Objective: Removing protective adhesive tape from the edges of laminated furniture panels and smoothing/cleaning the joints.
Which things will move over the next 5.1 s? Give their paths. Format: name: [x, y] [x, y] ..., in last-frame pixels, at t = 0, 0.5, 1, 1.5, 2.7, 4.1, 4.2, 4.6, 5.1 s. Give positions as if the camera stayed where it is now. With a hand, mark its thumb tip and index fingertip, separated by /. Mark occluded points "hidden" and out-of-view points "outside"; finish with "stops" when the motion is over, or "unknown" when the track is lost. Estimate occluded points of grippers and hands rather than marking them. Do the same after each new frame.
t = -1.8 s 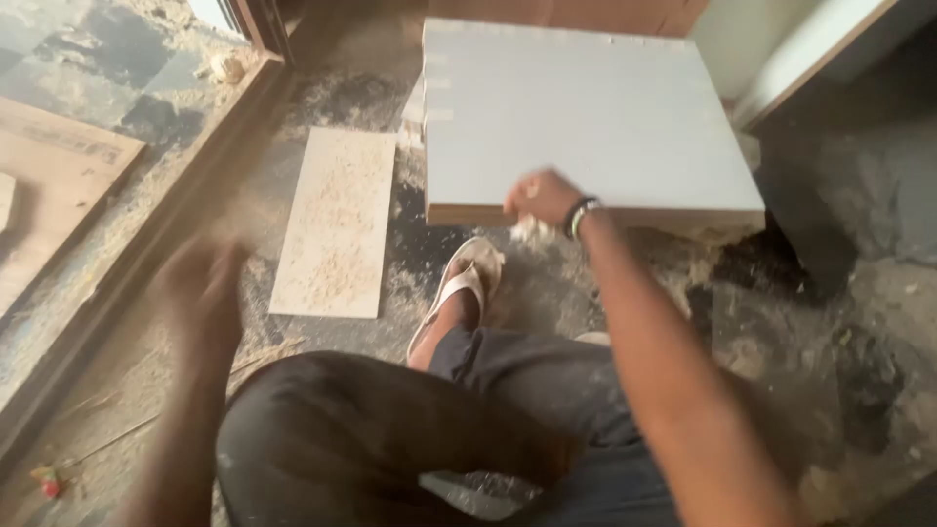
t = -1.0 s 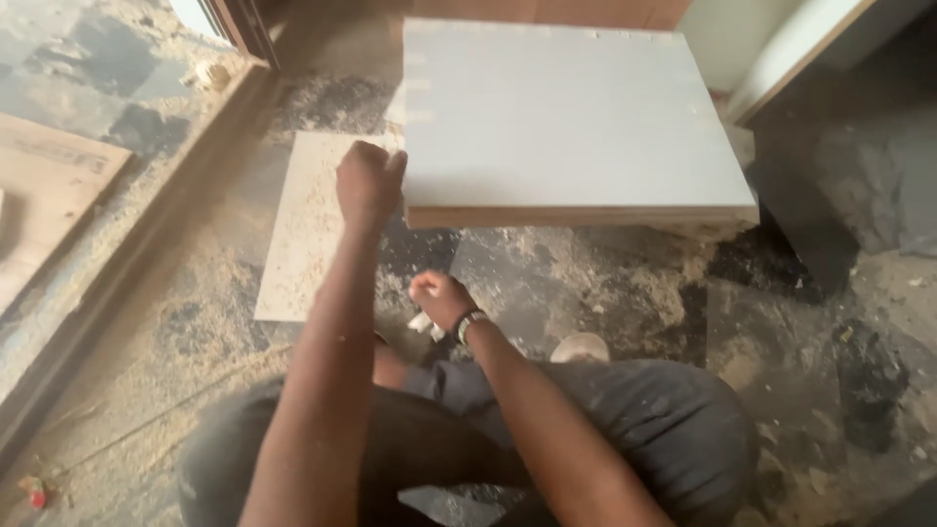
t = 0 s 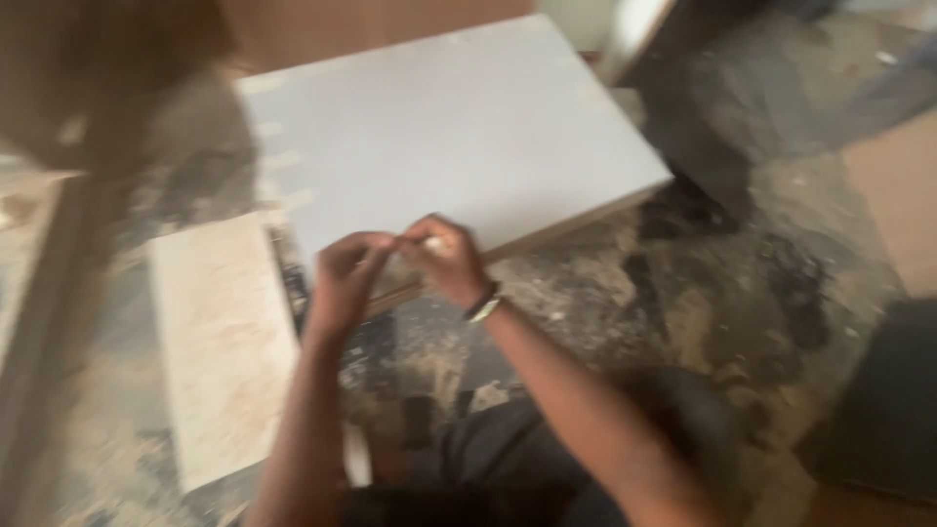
light grey laminated panel: [447, 146] [447, 146] [447, 146] [447, 146] [459, 161] [473, 198] [473, 183] stops
crumpled wad of masking tape: [433, 249] [424, 246] [448, 235] [459, 232] [536, 215] [551, 193] [542, 211] [512, 273] [481, 290]
left hand: [388, 246]/[394, 244] [390, 242]/[398, 249] [448, 253]/[425, 225] [468, 254]/[450, 215] [346, 258]/[335, 278] [546, 340]/[539, 342] [546, 319]/[537, 327] [471, 342]/[473, 360] [431, 312]/[408, 313]
right hand: [396, 245]/[403, 245] [404, 240]/[405, 230] [428, 224]/[424, 217] [459, 214]/[455, 218] [556, 194]/[548, 194] [558, 170]/[549, 173] [541, 192]/[532, 194] [487, 279]/[487, 274] [471, 292]/[468, 283]

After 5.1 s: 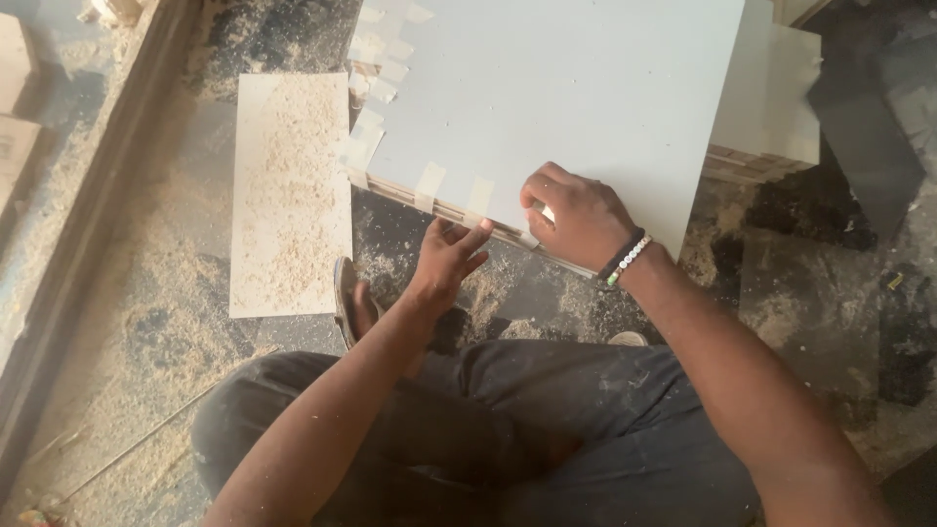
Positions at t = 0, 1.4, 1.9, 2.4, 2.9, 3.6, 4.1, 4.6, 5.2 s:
light grey laminated panel: [564, 70] [564, 70] [564, 70] [564, 70] [564, 70] [567, 122] [567, 99] [565, 111] [574, 107]
crumpled wad of masking tape: [548, 215] [605, 198] [604, 201] [605, 208] [727, 242] [681, 307] [681, 306] [694, 306] [556, 344]
strip of masking tape: hidden hidden hidden [524, 253] [518, 277] hidden hidden [508, 292] [554, 333]
left hand: [485, 223]/[462, 215] [549, 255]/[534, 224] [535, 208]/[523, 223] [496, 274]/[494, 280] [508, 297]/[482, 307] [510, 264]/[500, 263] [514, 265]/[507, 258] [489, 306]/[491, 306] [538, 339]/[538, 341]
right hand: [535, 214]/[534, 203] [589, 185]/[579, 186] [587, 187]/[576, 187] [588, 192]/[578, 193] [719, 177]/[717, 184] [674, 224]/[663, 231] [664, 227]/[650, 247] [660, 234]/[668, 246] [534, 363]/[527, 318]

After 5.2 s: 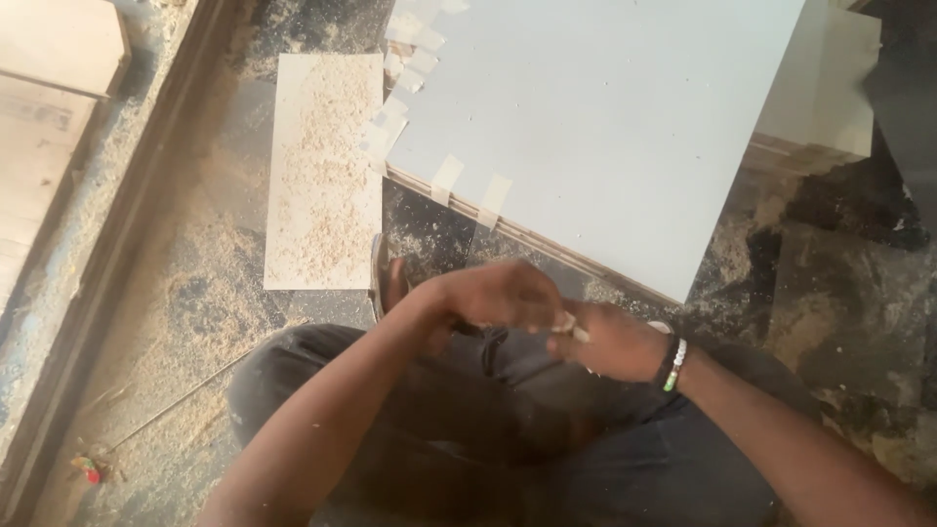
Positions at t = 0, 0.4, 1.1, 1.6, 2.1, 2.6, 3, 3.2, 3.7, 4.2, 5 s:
light grey laminated panel: [600, 76] [600, 76] [600, 76] [600, 76] [600, 76] [600, 76] [600, 76] [600, 76] [600, 76] [600, 76] [587, 96]
crumpled wad of masking tape: [574, 329] [563, 331] [540, 330] [533, 324] [498, 301] [515, 316] [491, 315] [491, 316] [481, 302] [461, 266] [466, 262]
strip of masking tape: [493, 199] [498, 200] [506, 201] [498, 227] [492, 247] [488, 281] [469, 285] [468, 289] [460, 261] hidden hidden
strip of masking tape: [445, 179] [445, 179] [445, 179] [445, 179] [445, 179] hidden hidden hidden hidden [441, 217] hidden
left hand: [555, 324]/[556, 327] [503, 231]/[498, 171] [511, 179]/[508, 177] [492, 174]/[483, 199] [476, 295]/[480, 294] [457, 215]/[449, 173] [467, 216]/[454, 170] [468, 211]/[458, 175] [460, 156]/[457, 167] [438, 259]/[434, 272] [390, 150]/[391, 135]
right hand: [551, 348]/[546, 302] [544, 322]/[546, 342] [523, 350]/[525, 333] [504, 305]/[498, 305] [481, 259]/[486, 286] [502, 299]/[500, 308] [489, 307]/[490, 311] [490, 313]/[489, 312] [481, 295]/[470, 257] [455, 210]/[435, 231] [464, 229]/[461, 242]

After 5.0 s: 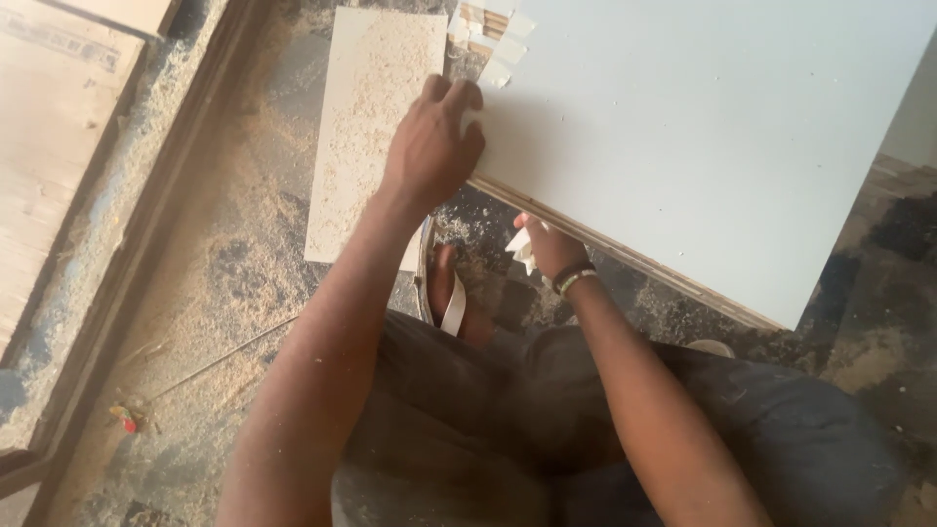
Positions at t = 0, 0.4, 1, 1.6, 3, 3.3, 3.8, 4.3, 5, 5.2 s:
light grey laminated panel: [706, 81] [721, 80] [720, 82] [720, 82] [700, 95] [707, 116] [731, 89] [733, 96] [764, 101] [761, 99]
crumpled wad of masking tape: [524, 246] [551, 256] [568, 278] [553, 273] [543, 261] [588, 296] [642, 343] [835, 350] [907, 300] [926, 274]
left hand: [471, 121]/[473, 104] [501, 148]/[499, 144] [503, 131]/[488, 156] [495, 309]/[489, 306] [517, 178]/[510, 203] [533, 194]/[522, 219] [551, 207]/[539, 234] [574, 234]/[540, 244] [682, 291]/[633, 283] [710, 300]/[679, 302]
right hand: [527, 212]/[520, 224] [547, 208]/[544, 230] [547, 250]/[548, 266] [556, 236]/[539, 239] [549, 235]/[550, 225] [594, 256]/[589, 249] [624, 324]/[632, 334] [831, 308]/[798, 319] [919, 255]/[918, 266] outside

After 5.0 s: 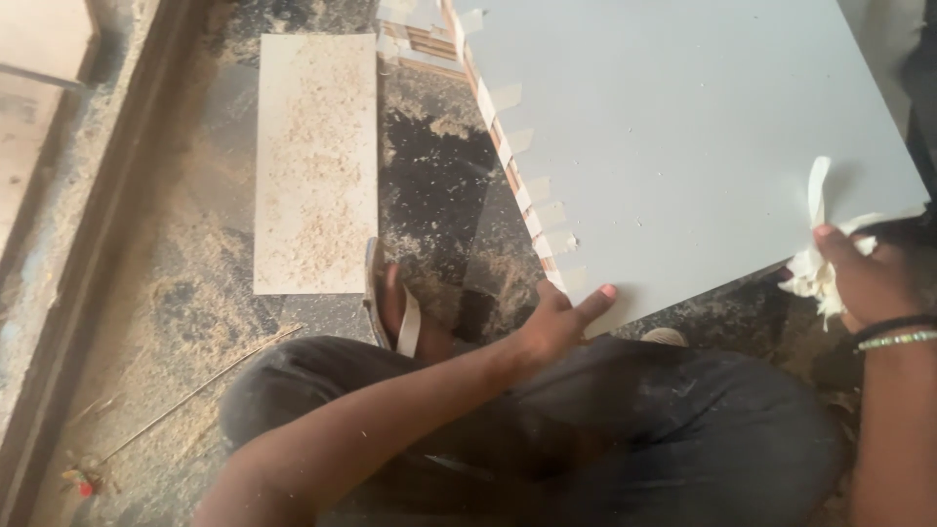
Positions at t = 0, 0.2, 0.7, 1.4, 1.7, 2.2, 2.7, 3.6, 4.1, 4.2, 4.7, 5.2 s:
light grey laminated panel: [666, 102] [668, 101] [669, 69] [751, 55] [788, 94] stops
crumpled wad of masking tape: [823, 272] [834, 246] [885, 191] [859, 248] [827, 252] [827, 251] [827, 253] [825, 256] [822, 257] [821, 258] [833, 270] [825, 269]
left hand: [612, 287]/[574, 284] [640, 292]/[618, 297] [728, 296]/[710, 306] [708, 285]/[725, 245] [736, 284]/[743, 254] [737, 253]/[721, 255] [692, 317]/[671, 323] [724, 266]/[726, 248] [737, 270]/[728, 265] [729, 255]/[723, 258] [696, 322]/[694, 321] [615, 250]/[610, 260]
right hand: [825, 230]/[827, 240] [841, 200]/[839, 213] [898, 169]/[887, 173] [893, 196]/[864, 199] [842, 213]/[820, 218] [848, 212]/[826, 220] [847, 216]/[824, 222] [836, 223]/[817, 224] [837, 224]/[817, 227] [834, 224]/[811, 226] [848, 230]/[831, 229] [838, 234]/[826, 229]

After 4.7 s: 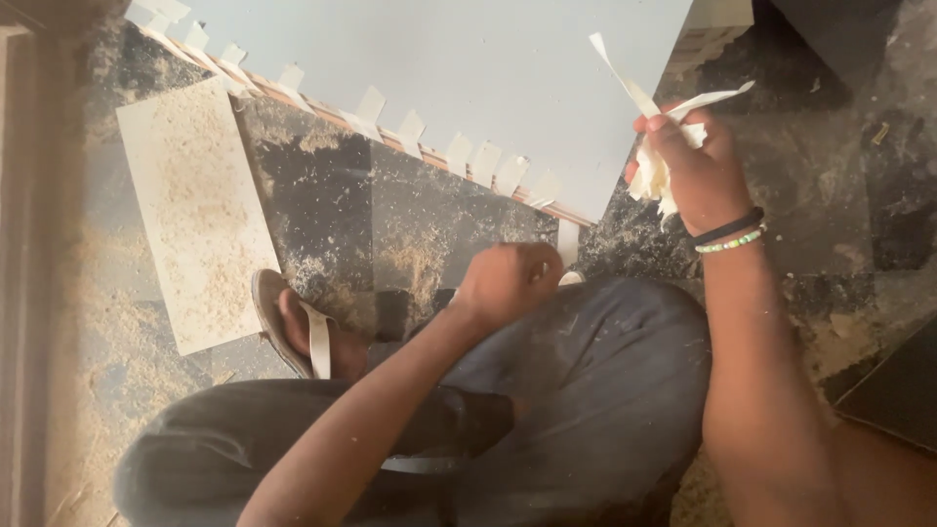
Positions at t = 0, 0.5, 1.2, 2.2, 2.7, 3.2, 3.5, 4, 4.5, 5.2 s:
crumpled wad of masking tape: [659, 168] [654, 170] [649, 173] [653, 176] [568, 222] [627, 181] stops
strip of masking tape: [545, 190] [545, 190] [545, 190] [545, 190] hidden hidden hidden hidden [514, 225] [511, 216]
left hand: [553, 268]/[554, 266] [493, 213]/[496, 224] [531, 212]/[534, 220] [499, 232]/[496, 222] [535, 204]/[532, 197] [537, 214]/[530, 172] [536, 205]/[522, 181] [537, 176]/[523, 180] [493, 240]/[491, 254] [508, 219]/[504, 224]
right hand: [653, 121]/[645, 125] [648, 129]/[642, 126] [646, 130]/[640, 127] [648, 145]/[646, 94] [540, 233]/[530, 204] [615, 160]/[629, 146] [616, 159]/[625, 146] [615, 159]/[625, 145] [625, 164]/[632, 153] [617, 165]/[611, 140]

